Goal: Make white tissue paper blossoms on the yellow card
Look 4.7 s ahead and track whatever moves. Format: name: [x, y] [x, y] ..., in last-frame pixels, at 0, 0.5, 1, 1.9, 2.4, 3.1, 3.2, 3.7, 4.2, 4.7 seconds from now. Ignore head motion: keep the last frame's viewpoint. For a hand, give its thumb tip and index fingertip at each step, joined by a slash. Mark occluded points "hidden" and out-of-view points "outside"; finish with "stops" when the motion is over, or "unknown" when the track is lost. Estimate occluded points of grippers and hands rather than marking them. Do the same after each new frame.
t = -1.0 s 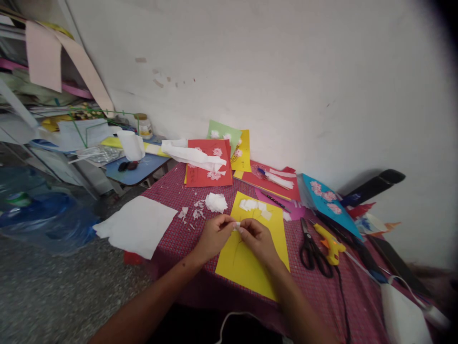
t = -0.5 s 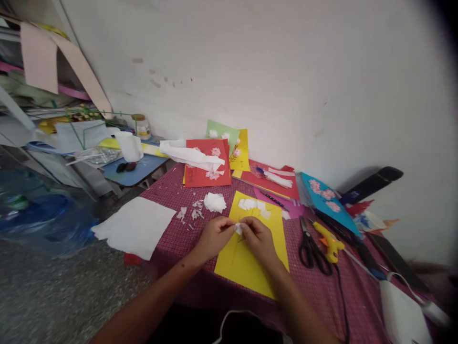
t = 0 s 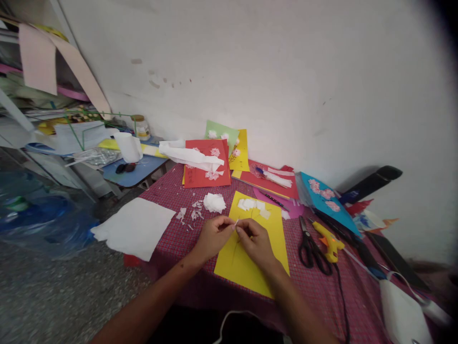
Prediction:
left hand: [234, 226]/[236, 226] [235, 225]/[236, 231] [234, 225]/[236, 233] [235, 228]/[237, 232] [235, 228]/[236, 230] [229, 223]/[230, 226] [229, 224]/[230, 228] [226, 224]/[227, 227] [214, 204]/[215, 206] [240, 203]/[247, 200]
right hand: [240, 229]/[238, 230] [240, 229]/[238, 230] [241, 229]/[237, 229] [241, 227]/[240, 232] [240, 229]/[239, 232] [252, 219]/[253, 223] [255, 218]/[255, 222] [223, 205]/[223, 207] [268, 209]/[263, 206] [264, 207]/[257, 198]

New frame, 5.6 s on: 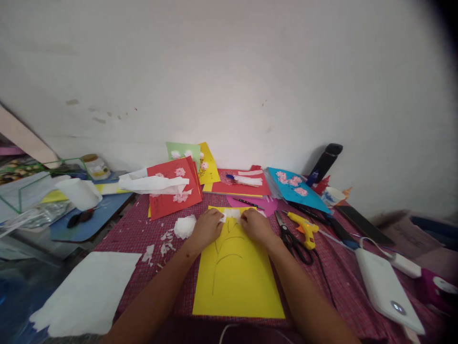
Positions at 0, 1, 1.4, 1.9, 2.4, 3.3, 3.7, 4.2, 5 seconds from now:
layered white tissue square: hidden [225, 216] [225, 217] [224, 217] [224, 217] [221, 206] [227, 213] [228, 215] [226, 211]
left hand: [221, 222]/[225, 218] [221, 219]/[223, 216] [221, 219]/[223, 218] [219, 221]/[223, 216] [219, 214]/[221, 218] [219, 208]/[218, 209] [222, 212]/[224, 213] [223, 215]/[226, 216] [227, 215]/[226, 208]
right hand: [245, 219]/[243, 220] [238, 213]/[237, 216] [241, 210]/[239, 214] [240, 216]/[238, 213] [235, 218]/[231, 213] [228, 218]/[227, 216] [230, 217]/[228, 209] [230, 217]/[227, 214] [230, 215]/[229, 215]

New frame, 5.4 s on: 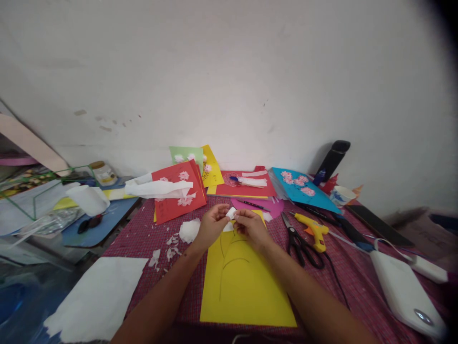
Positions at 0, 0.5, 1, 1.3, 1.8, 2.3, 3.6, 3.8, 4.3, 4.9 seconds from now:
layered white tissue square: [231, 213] [232, 214] [232, 217] [231, 215] [231, 215] [231, 214] [225, 208] [223, 206] [172, 228] [197, 247]
small white tissue square: hidden hidden hidden hidden hidden hidden [234, 212] [235, 212] [205, 215] hidden
left hand: [230, 218]/[229, 207] [231, 219]/[231, 208] [230, 220]/[233, 210] [230, 220]/[233, 210] [228, 219]/[232, 212] [226, 218]/[231, 217] [222, 212]/[222, 209] [219, 209]/[219, 207] [170, 235]/[168, 232] [195, 250]/[193, 239]
right hand: [236, 218]/[236, 217] [237, 218]/[235, 217] [235, 219]/[229, 217] [236, 218]/[232, 221] [235, 216]/[235, 223] [235, 219]/[234, 223] [240, 212]/[241, 219] [240, 212]/[242, 220] [211, 217]/[211, 222] [204, 250]/[202, 248]

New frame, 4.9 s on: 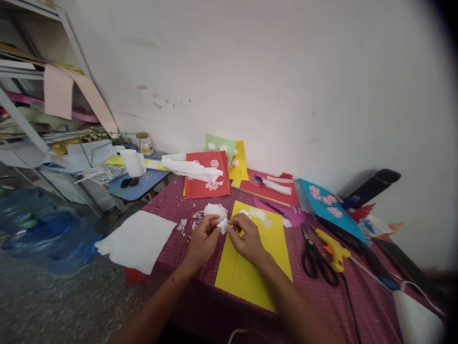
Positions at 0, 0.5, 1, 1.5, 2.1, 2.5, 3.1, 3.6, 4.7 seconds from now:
small white tissue square: hidden hidden hidden hidden hidden hidden [231, 220] [234, 205] hidden
left hand: [220, 227]/[220, 218] [223, 232]/[226, 223] [222, 229]/[223, 222] [227, 234]/[226, 222] [223, 229]/[224, 223] [223, 232]/[224, 224] [221, 231]/[222, 223] [216, 229]/[214, 222] [223, 234]/[224, 226]
right hand: [229, 230]/[228, 228] [230, 229]/[229, 232] [230, 229]/[227, 223] [231, 225]/[231, 223] [227, 232]/[226, 228] [227, 230]/[226, 232] [236, 219]/[235, 226] [236, 210]/[236, 214] [227, 235]/[225, 234]

